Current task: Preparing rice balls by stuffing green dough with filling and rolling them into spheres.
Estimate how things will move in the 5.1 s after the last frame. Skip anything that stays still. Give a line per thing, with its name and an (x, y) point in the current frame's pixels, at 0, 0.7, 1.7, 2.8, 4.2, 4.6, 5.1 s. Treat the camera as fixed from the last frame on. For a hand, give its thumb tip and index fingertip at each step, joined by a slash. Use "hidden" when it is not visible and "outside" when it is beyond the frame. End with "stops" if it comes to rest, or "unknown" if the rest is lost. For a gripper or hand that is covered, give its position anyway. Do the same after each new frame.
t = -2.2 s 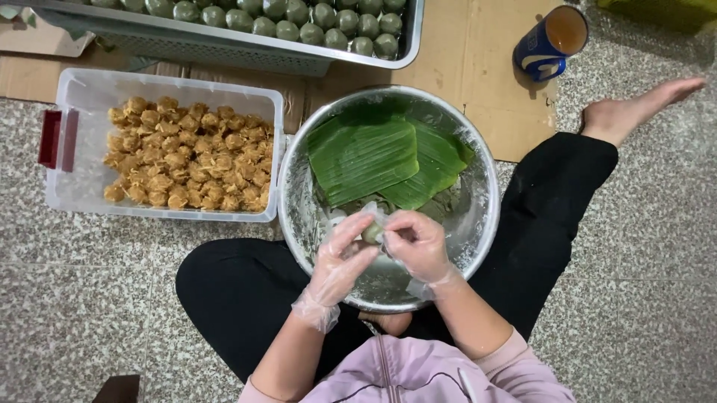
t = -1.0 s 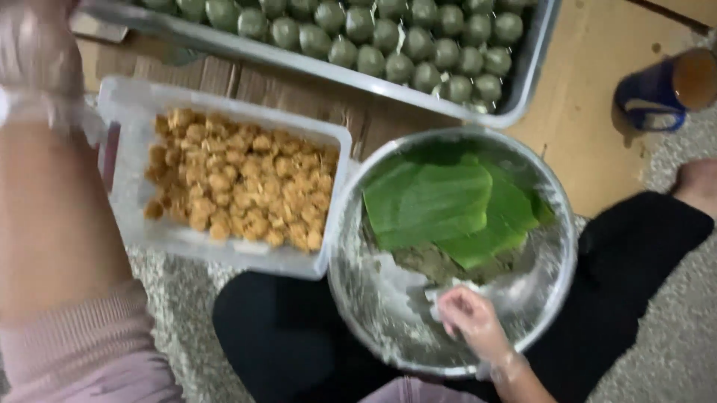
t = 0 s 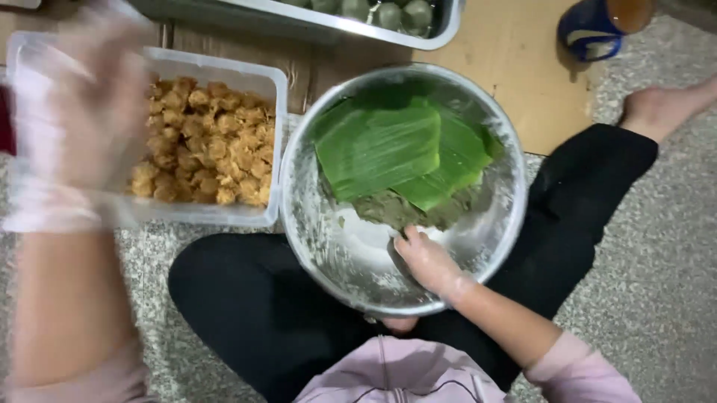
green dough ball: hidden (353, 234) (373, 248) (353, 227) (332, 212) (328, 225) (348, 234)
orange filling ball: hidden hidden hidden hidden (216, 127) (334, 225) (361, 237)
left hand: (128, 52)/(141, 23) (323, 225)/(325, 201) (355, 239)/(369, 214) (367, 228)/(360, 210) (337, 215)/(341, 200) (315, 209)/(336, 205) (354, 243)/(357, 211)
right hand: (409, 253)/(399, 239) (342, 249)/(341, 222) (358, 253)/(364, 234) (208, 138)/(189, 117) (220, 142)/(207, 119) (335, 235)/(333, 212) (352, 256)/(355, 205)

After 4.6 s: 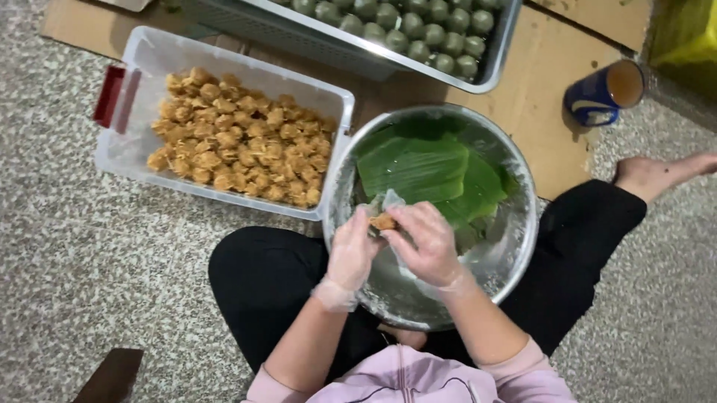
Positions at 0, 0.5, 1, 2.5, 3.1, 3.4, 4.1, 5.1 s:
green dough ball: (374, 224) (393, 233) (403, 239) (383, 235) (407, 245) (406, 240) (417, 245) (424, 255)
orange filling ball: (383, 223) (404, 237) hidden hidden hidden hidden hidden hidden
left hand: (362, 209)/(379, 210) (397, 242)/(399, 216) (399, 244)/(403, 212) (387, 250)/(388, 230) (397, 244)/(403, 221) (395, 241)/(407, 220) (404, 254)/(417, 224) (423, 265)/(423, 243)
right hand: (381, 232)/(384, 211) (397, 251)/(404, 207) (397, 248)/(402, 224) (376, 263)/(386, 232) (396, 270)/(416, 231) (403, 258)/(410, 240) (405, 247)/(412, 231) (418, 257)/(422, 245)

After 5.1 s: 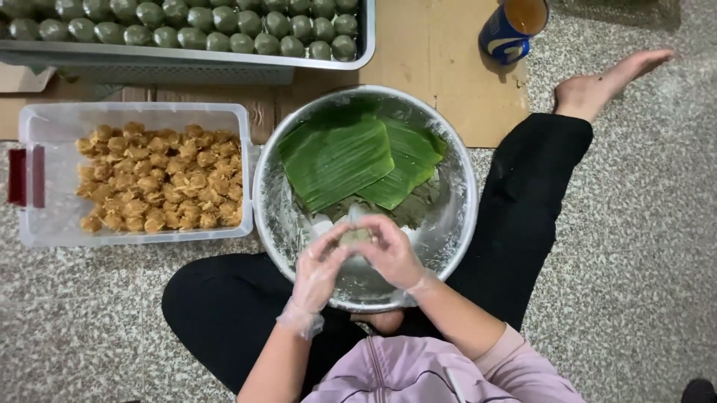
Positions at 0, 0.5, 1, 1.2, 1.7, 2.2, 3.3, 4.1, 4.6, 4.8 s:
green dough ball: (356, 236) (354, 237) (351, 247) (349, 249) (345, 247) (321, 238) (327, 235) (323, 247) (326, 241) (329, 244)
left hand: (353, 246)/(352, 225) (346, 240)/(342, 229) (336, 231)/(344, 231) (335, 236)/(340, 241) (328, 231)/(347, 237) (302, 221)/(331, 224) (315, 235)/(325, 217) (324, 244)/(311, 230) (301, 221)/(340, 226) (309, 226)/(341, 240)
right hand: (352, 240)/(353, 227) (344, 243)/(345, 229) (333, 255)/(336, 241) (331, 255)/(333, 243) (336, 256)/(334, 236) (356, 235)/(356, 228) (328, 245)/(330, 229) (322, 260)/(320, 243) (348, 235)/(352, 233) (330, 256)/(332, 230)

